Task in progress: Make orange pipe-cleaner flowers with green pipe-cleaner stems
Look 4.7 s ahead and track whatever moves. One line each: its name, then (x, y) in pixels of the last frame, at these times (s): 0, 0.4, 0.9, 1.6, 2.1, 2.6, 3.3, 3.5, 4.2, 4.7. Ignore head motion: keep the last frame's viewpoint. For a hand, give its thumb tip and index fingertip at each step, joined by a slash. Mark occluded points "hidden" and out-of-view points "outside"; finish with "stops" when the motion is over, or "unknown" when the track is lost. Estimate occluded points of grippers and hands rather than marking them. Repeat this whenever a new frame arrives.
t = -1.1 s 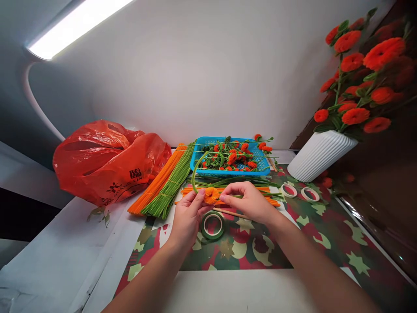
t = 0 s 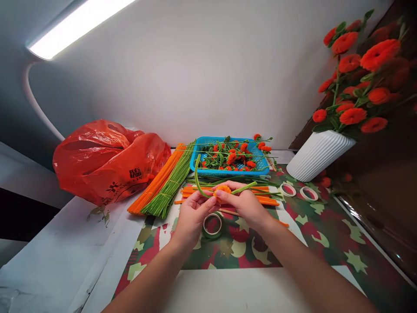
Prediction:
left hand: (218, 197)/(214, 193) (219, 201)/(208, 203) (221, 200)/(210, 200) (222, 203)/(206, 199) (220, 200)/(219, 197) (222, 202)/(220, 201) (218, 198)/(218, 195) (221, 201)/(221, 198) (219, 200)/(220, 200) (222, 200)/(222, 202)
right hand: (215, 192)/(214, 192) (213, 193)/(212, 193) (215, 194)/(213, 194) (211, 199)/(208, 201) (215, 191)/(213, 191) (212, 194)/(210, 194) (218, 192)/(218, 191) (219, 192)/(218, 194) (221, 190)/(219, 191) (220, 192)/(219, 194)

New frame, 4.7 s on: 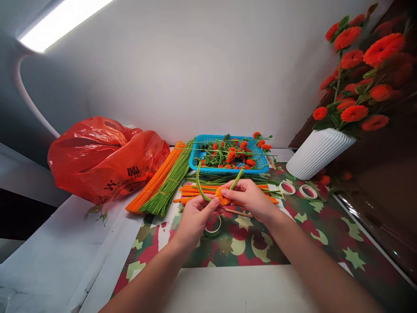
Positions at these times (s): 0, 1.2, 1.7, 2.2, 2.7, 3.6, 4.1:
orange pipe-cleaner flower with green stem: (222, 196) (219, 194) (217, 196) (215, 200) (216, 188) (213, 192) (210, 190)
left hand: (222, 199)/(222, 200) (218, 197)/(216, 193) (216, 196)/(214, 190) (220, 199)/(219, 198) (210, 192)/(207, 186) (206, 188)/(207, 190) (203, 189)/(206, 186)
right hand: (219, 190)/(219, 193) (223, 184)/(220, 185) (222, 187)/(221, 187) (219, 189)/(220, 189) (225, 182)/(224, 182) (220, 196)/(216, 193) (218, 195)/(217, 195)

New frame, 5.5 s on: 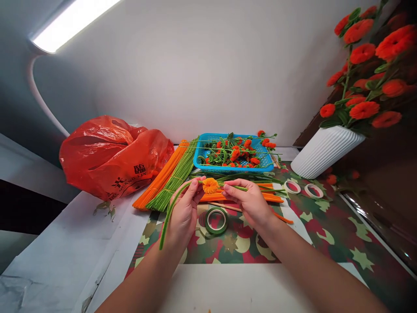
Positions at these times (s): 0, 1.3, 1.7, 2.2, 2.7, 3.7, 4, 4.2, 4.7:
orange pipe-cleaner flower with green stem: (210, 185) (214, 189) (217, 189) (218, 191) (217, 192) (216, 190) (215, 188) (215, 188) (219, 190)
left hand: (197, 179)/(200, 179) (214, 191)/(207, 186) (208, 185)/(212, 186) (211, 188)/(210, 183) (208, 186)/(212, 186) (208, 185)/(212, 187) (206, 185)/(209, 187) (208, 185)/(210, 187) (213, 190)/(216, 189)

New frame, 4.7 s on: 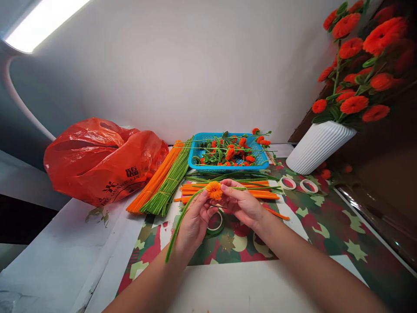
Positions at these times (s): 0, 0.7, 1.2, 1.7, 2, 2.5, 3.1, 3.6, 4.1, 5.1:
left hand: (207, 191)/(211, 190) (214, 193)/(214, 190) (207, 189)/(211, 190) (206, 189)/(208, 190) (201, 187)/(203, 187) (206, 188)/(206, 186) (214, 193)/(209, 189) (200, 186)/(206, 188) (204, 189)/(207, 195) (204, 187)/(203, 188)
right hand: (221, 187)/(221, 185) (218, 192)/(219, 188) (217, 188)/(218, 186) (221, 184)/(220, 184) (222, 183)/(219, 185) (218, 187)/(217, 187) (216, 193)/(217, 196) (219, 186)/(221, 189) (223, 184)/(221, 190) (222, 184)/(221, 188)

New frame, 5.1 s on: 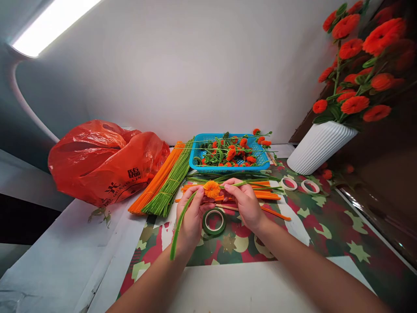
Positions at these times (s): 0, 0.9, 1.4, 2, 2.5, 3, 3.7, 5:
orange pipe-cleaner flower with green stem: (212, 189) (209, 192) (212, 189) (214, 190) (213, 189) (212, 190) (222, 192) (223, 194)
left hand: (205, 188)/(204, 189) (199, 185)/(203, 185) (201, 187)/(202, 186) (206, 189)/(205, 186) (205, 187)/(204, 185) (214, 193)/(209, 187) (212, 200)/(211, 187) (219, 198)/(217, 194)
right hand: (223, 185)/(222, 188) (217, 197)/(216, 190) (222, 186)/(219, 187) (217, 187)/(216, 186) (221, 185)/(219, 187) (218, 188)/(220, 189) (231, 188)/(231, 189) (223, 191)/(229, 185)

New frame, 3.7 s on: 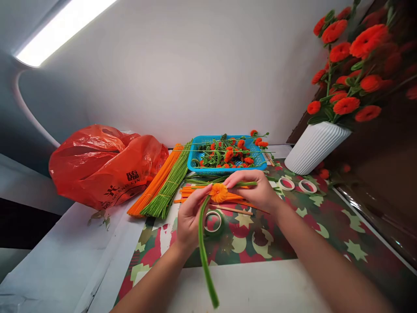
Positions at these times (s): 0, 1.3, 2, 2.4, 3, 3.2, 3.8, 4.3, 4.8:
orange pipe-cleaner flower with green stem: (219, 193) (219, 195) (214, 204) (212, 208) (208, 206) (207, 206) (198, 202) (201, 201) (204, 196)
left hand: (209, 201)/(208, 189) (216, 199)/(215, 195) (210, 193)/(220, 203) (213, 194)/(215, 210) (208, 192)/(212, 208) (209, 192)/(212, 207) (190, 183)/(203, 193) (197, 185)/(206, 188) (212, 197)/(207, 186)
right hand: (227, 189)/(227, 190) (219, 192)/(226, 186) (217, 196)/(221, 190) (220, 202)/(215, 203) (212, 216)/(212, 224) (211, 218)/(211, 226) (223, 221)/(225, 212) (208, 208)/(210, 211) (215, 200)/(215, 202)

